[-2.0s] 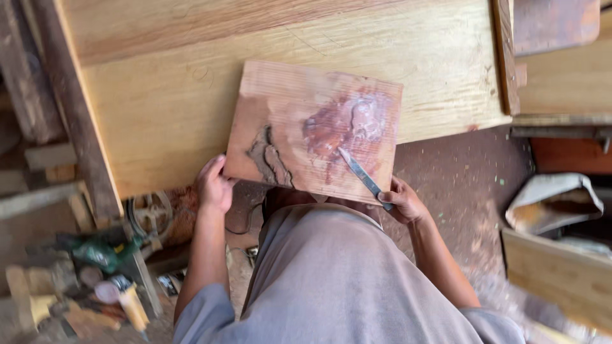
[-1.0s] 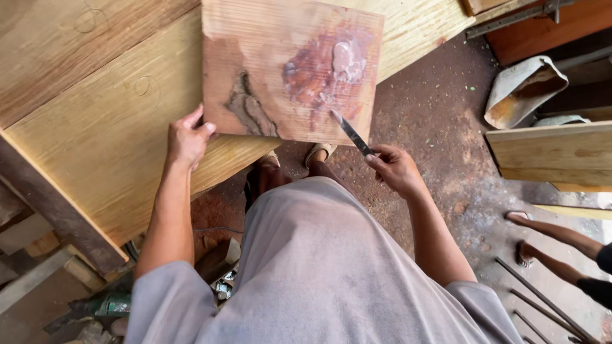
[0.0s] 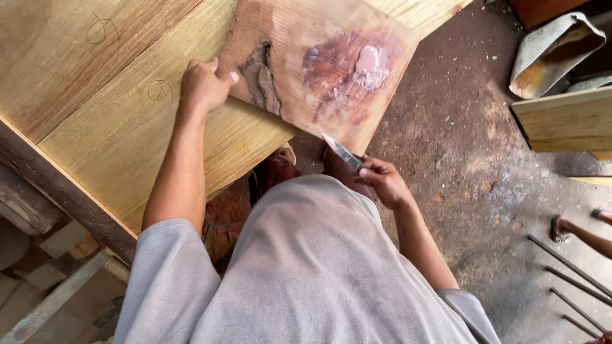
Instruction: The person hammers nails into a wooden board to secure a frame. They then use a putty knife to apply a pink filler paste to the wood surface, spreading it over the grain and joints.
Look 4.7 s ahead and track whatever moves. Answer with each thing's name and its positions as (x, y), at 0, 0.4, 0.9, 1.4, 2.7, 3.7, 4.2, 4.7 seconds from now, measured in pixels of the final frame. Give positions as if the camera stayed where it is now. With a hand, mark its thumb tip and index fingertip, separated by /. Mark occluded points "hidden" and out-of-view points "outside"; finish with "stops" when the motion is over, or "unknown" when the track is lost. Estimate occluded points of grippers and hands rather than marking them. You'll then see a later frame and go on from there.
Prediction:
wooden mixing board with pink filler: (316, 59) (298, 65) (297, 68) (300, 69) (306, 72) (300, 73) (302, 76) (306, 74)
black-handled knife: (348, 158) (404, 119) (391, 80) (399, 109) (372, 117) (375, 122) (385, 129) (390, 143)
left hand: (234, 77)/(213, 60) (264, 109)/(218, 62) (268, 107)/(222, 53) (269, 105)/(231, 62) (272, 102)/(241, 63) (269, 97)/(244, 80) (272, 98)/(247, 79) (273, 98)/(250, 79)
right hand: (364, 169)/(361, 168) (413, 138)/(412, 127) (396, 98)/(397, 83) (402, 122)/(400, 109) (382, 124)/(376, 119) (390, 127)/(384, 123) (392, 142)/(389, 127) (400, 148)/(392, 142)

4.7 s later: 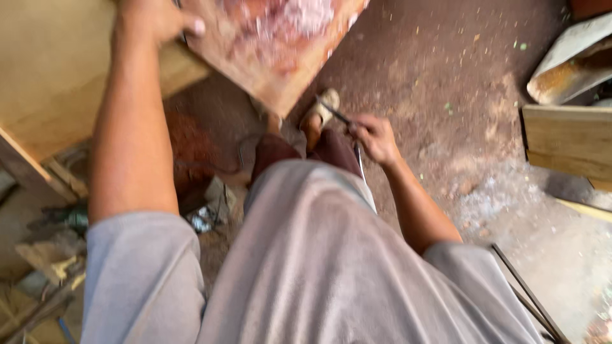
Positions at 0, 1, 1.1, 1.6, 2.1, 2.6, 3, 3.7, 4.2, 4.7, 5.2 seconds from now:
wooden mixing board with pink filler: (249, 8) (234, 4) (238, 7) (233, 5) (230, 10) (233, 7) (222, 9) (223, 8) outside outside outside
black-handled knife: (340, 118) (333, 114) (349, 121) (378, 35) (331, 84) (347, 63) (322, 79) (354, 36) stops
left hand: (200, 29)/outside (189, 18)/(165, 7) (190, 20)/(165, 5) (186, 28)/outside (185, 33)/outside (185, 39)/outside (182, 40)/outside (186, 45)/outside (194, 40)/outside (198, 35)/outside (199, 42)/outside
right hand: (350, 127)/(343, 117) (343, 129)/(345, 114) (350, 129)/(351, 116) (391, 49)/(387, 34) (344, 84)/(338, 79) (350, 75)/(339, 64) (345, 72)/(334, 59) (374, 53)/(360, 38) (352, 55)/(352, 44) (348, 49)/(346, 43) (355, 51)/(349, 50)

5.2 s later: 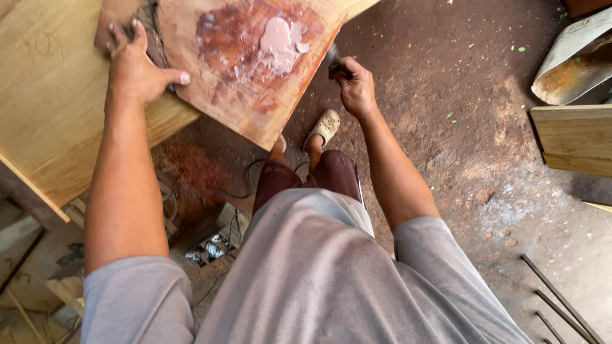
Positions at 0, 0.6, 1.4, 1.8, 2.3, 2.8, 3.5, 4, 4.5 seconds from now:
wooden mixing board with pink filler: (225, 40) (226, 43) (217, 36) (223, 24) (221, 16) (197, 31) (203, 22) (209, 21) (215, 22)
black-handled knife: (334, 63) (317, 111) (306, 118) (319, 101) (330, 87) (304, 9) (322, 52) (298, 101) (304, 86)
left hand: (188, 85)/(129, 22) (190, 76)/(130, 11) (182, 61)/(149, 30) (195, 59)/outside (206, 83)/(163, 33) (228, 124)/(176, 98) (199, 118)/(152, 57) (182, 88)/(112, 9) (187, 82)/(119, 8)
right hand: (337, 75)/(330, 74) (326, 106)/(318, 108) (324, 137)/(309, 117) (337, 119)/(327, 93) (343, 113)/(337, 102) (324, 15)/(323, 13) (345, 65)/(333, 50) (318, 107)/(309, 100) (315, 98)/(307, 86)

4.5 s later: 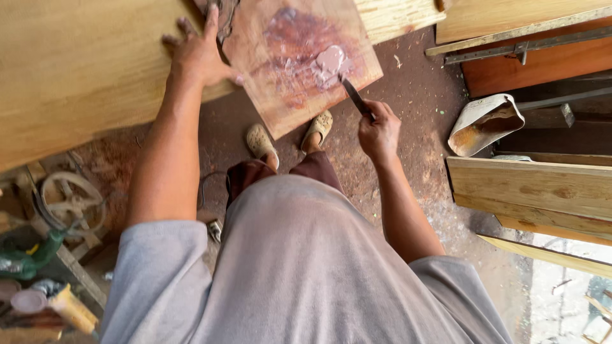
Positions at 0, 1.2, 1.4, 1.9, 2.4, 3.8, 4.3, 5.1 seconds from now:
wooden mixing board with pink filler: (290, 36) (290, 36) (290, 36) (290, 36) (290, 36) (368, 7) outside outside
black-handled knife: (358, 100) (344, 97) (338, 96) (345, 92) (344, 89) (460, 9) (457, 36) outside
left hand: (243, 75)/outside (246, 77)/(213, 0) (247, 81)/(214, 2) (248, 77)/(219, 3) (244, 74)/(210, 2) (329, 75)/(310, 72) outside outside
right hand: (365, 111)/(360, 101) (359, 115)/(353, 105) (354, 117)/(348, 106) (361, 109)/(355, 97) (356, 98)/(350, 87) (467, 22)/(465, 18) (457, 42)/(457, 39) outside

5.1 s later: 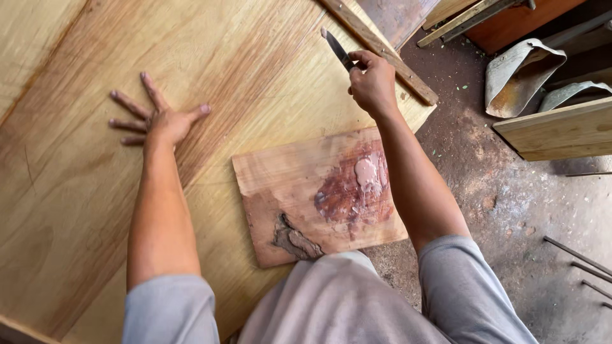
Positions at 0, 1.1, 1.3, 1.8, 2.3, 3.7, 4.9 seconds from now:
black-handled knife: (343, 57) (343, 48) (337, 48) (350, 50) (332, 63) (332, 57) (356, 46)
right hand: (355, 69)/(350, 56) (355, 62)/(351, 49) (342, 69)/(341, 55) (354, 65)/(353, 52) (345, 68)/(344, 61) (340, 58)/(336, 52) (365, 56)/(359, 53)

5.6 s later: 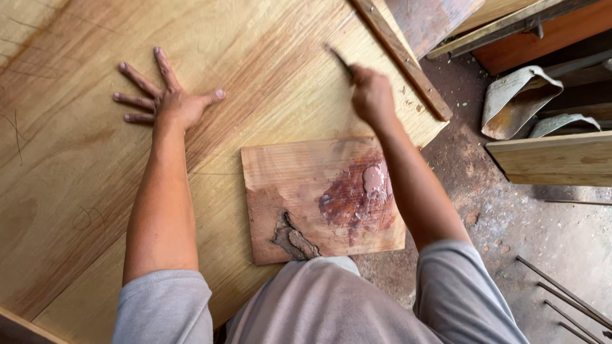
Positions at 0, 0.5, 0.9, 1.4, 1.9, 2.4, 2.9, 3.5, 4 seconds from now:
black-handled knife: (345, 66) (335, 76) (359, 53) (312, 85) (329, 85) (309, 104) (300, 100) (337, 64) (360, 56)
left hand: (225, 94)/(154, 47) (222, 93)/(150, 47) (221, 93)/(148, 48) (221, 90)/(148, 40) (221, 88)/(148, 38) (221, 90)/(150, 40) (219, 86)/(147, 35) (218, 86)/(141, 34) (217, 88)/(142, 34)
right hand: (366, 76)/(353, 74) (349, 81)/(342, 73) (366, 66)/(364, 55) (318, 102)/(318, 93) (337, 103)/(335, 83) (321, 118)/(315, 102) (306, 116)/(303, 97) (345, 76)/(341, 67) (363, 67)/(357, 55)

